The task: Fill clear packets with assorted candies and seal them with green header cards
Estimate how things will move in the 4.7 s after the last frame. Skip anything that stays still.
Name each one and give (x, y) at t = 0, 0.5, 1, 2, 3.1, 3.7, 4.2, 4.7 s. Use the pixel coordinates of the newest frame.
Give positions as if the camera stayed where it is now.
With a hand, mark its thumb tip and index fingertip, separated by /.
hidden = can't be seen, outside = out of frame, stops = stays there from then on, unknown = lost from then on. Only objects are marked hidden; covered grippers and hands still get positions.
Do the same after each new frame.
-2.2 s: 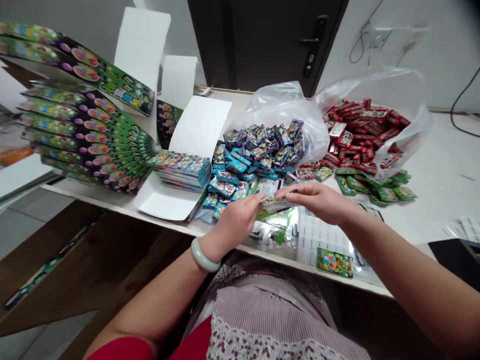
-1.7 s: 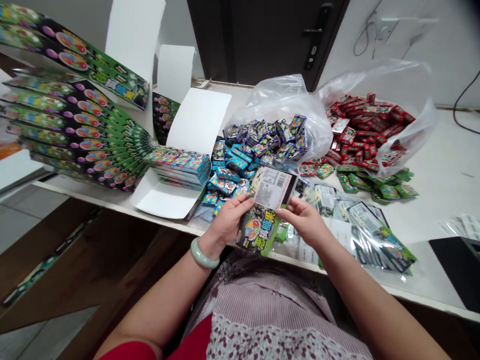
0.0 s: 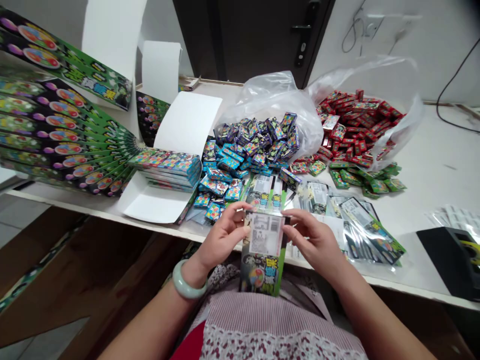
left hand: (254, 225)/(254, 211) (252, 211)/(252, 215) (256, 213)/(253, 212) (253, 224)/(254, 221) (255, 219)/(255, 219) (259, 215)/(259, 215) (258, 216)/(258, 215) (259, 217)/(260, 219)
right hand: (284, 229)/(278, 216) (280, 211)/(276, 216) (274, 218)/(276, 218) (276, 229)/(272, 225) (297, 219)/(292, 212) (322, 211)/(320, 212) (330, 202)/(332, 206) (265, 212)/(268, 216)

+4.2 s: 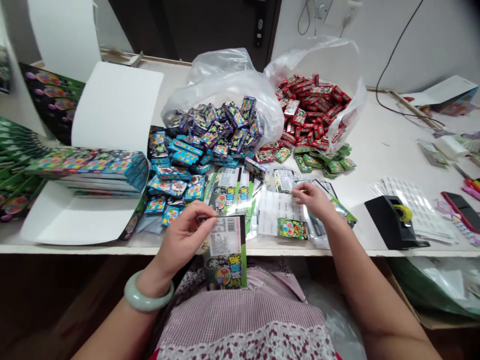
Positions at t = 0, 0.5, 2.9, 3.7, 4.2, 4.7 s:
clear packet with green and black card: (225, 251) (220, 258) hidden (193, 219) (203, 219) (208, 214)
green candy box: (292, 228) (292, 228) (302, 184) (235, 230) (249, 221) (256, 196)
right hand: (293, 190)/(295, 194) (219, 214)/(224, 218) (323, 171)/(289, 171) (228, 258)/(234, 220) (251, 241)/(247, 208) (259, 214)/(256, 183)

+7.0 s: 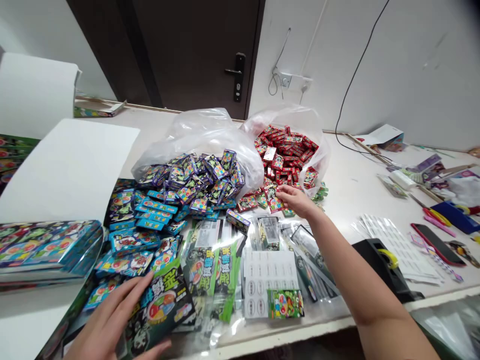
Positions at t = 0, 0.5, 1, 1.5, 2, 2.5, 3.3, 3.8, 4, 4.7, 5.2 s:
clear packet with green and black card: (154, 308) (153, 337) (130, 341) (119, 347) (142, 359) (157, 340) (138, 335) (139, 336) (138, 340) outside outside
red candy box: (275, 204) (256, 239) (207, 264) (195, 268) (206, 312) hidden hidden hidden hidden hidden hidden
purple candy box: (238, 221) (238, 221) (238, 221) (238, 221) (238, 221) (238, 221) (225, 241) (210, 263) (210, 263) hidden hidden
blue candy box: hidden hidden hidden hidden hidden hidden hidden hidden hidden (135, 297) (102, 279)
left hand: (159, 334)/(148, 279) (168, 357)/(159, 293) outside/(126, 306) outside/(119, 309) outside/(152, 310) outside/(153, 304) (153, 359)/(131, 303) outside/(134, 305) outside/(134, 305) outside/(140, 314) outside/(75, 338)
right hand: (275, 193)/(271, 190) (264, 230)/(269, 219) (217, 269)/(221, 265) (193, 285)/(195, 249) (211, 342)/(178, 313) (205, 299)/(194, 280) (226, 251)/(222, 233) (220, 282)/(210, 245) (211, 277)/(204, 246) outside/(162, 313) (134, 269)/(129, 257)

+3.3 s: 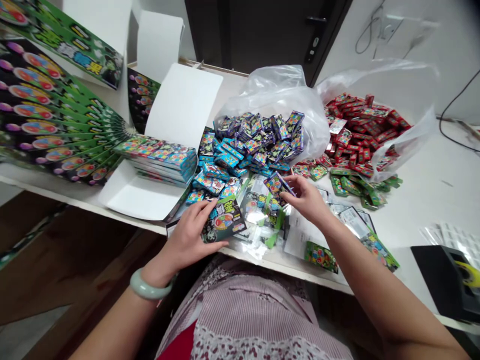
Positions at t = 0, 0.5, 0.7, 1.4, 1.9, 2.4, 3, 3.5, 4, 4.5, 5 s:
clear packet with green and black card: (219, 220) (219, 222) (218, 224) (223, 230) (197, 222) (185, 225) (212, 228) (225, 233) (242, 242) (246, 269) (249, 271)
purple candy box: (279, 187) (261, 201) (261, 201) hidden hidden hidden hidden hidden hidden hidden hidden
blue candy box: hidden hidden hidden (224, 194) (202, 180) (229, 180) (254, 207) (252, 231) (249, 205) hidden hidden
left hand: (225, 237)/(219, 199) (224, 241)/(219, 202) (224, 242)/(219, 202) (230, 252)/(223, 207) (204, 244)/(191, 204) (196, 243)/(182, 205) (219, 250)/(213, 207) (226, 257)/(224, 211) (236, 231)/(230, 209) (236, 248)/(230, 214) (236, 225)/(238, 226)
right hand: (280, 194)/(277, 180) (268, 217)/(264, 189) (262, 211)/(259, 188) (247, 243)/(240, 209) (217, 183)/(212, 175) (235, 178)/(235, 175) (257, 216)/(257, 191) (256, 246)/(241, 219) (258, 218)/(253, 203) (263, 234)/(264, 214) (271, 226)/(270, 230)

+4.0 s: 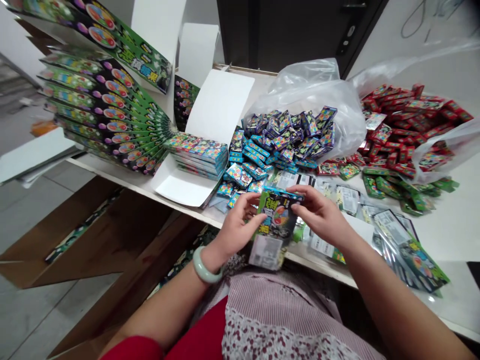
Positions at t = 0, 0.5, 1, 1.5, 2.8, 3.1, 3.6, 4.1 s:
clear packet with green and black card: (273, 229) (278, 254) (284, 254) (289, 252) (290, 250) (291, 249) (300, 252) (284, 251)
left hand: (268, 218)/(262, 198) (267, 234)/(261, 203) (269, 212)/(270, 213) (277, 209)/(273, 208) (272, 213)/(272, 210) (273, 213)/(273, 210) (285, 217)/(286, 215) (289, 219)/(283, 216)
right hand: (289, 209)/(284, 194) (294, 224)/(295, 205) (302, 216)/(301, 220) (292, 213)/(298, 212) (349, 209)/(346, 207) (343, 212)/(342, 214) (327, 213)/(330, 220) (286, 211)/(293, 218)

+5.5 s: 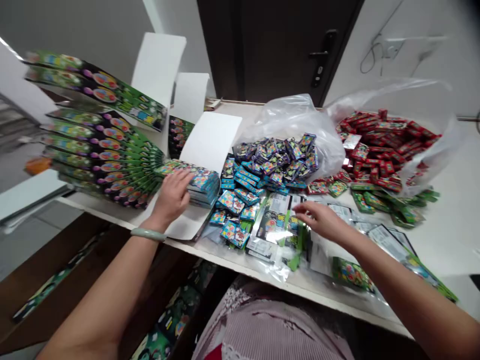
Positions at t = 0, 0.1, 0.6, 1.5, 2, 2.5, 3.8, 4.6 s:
clear packet with green and black card: (276, 222) (276, 222) (277, 230) (295, 231) (292, 228) (280, 235) (280, 226) (282, 241)
left hand: (191, 192)/(199, 176) (214, 202)/(220, 186) (281, 278)/(285, 258) (283, 222)/(290, 220) (273, 228)/(279, 220) (268, 221)/(265, 214) (268, 235)/(267, 225) (268, 246)/(273, 224)
right hand: (296, 217)/(291, 216) (291, 209)/(288, 206) (273, 225)/(278, 203) (306, 230)/(307, 230) (303, 227)/(291, 225) (293, 240)/(292, 222) (291, 232)/(285, 214) (291, 233)/(285, 237)

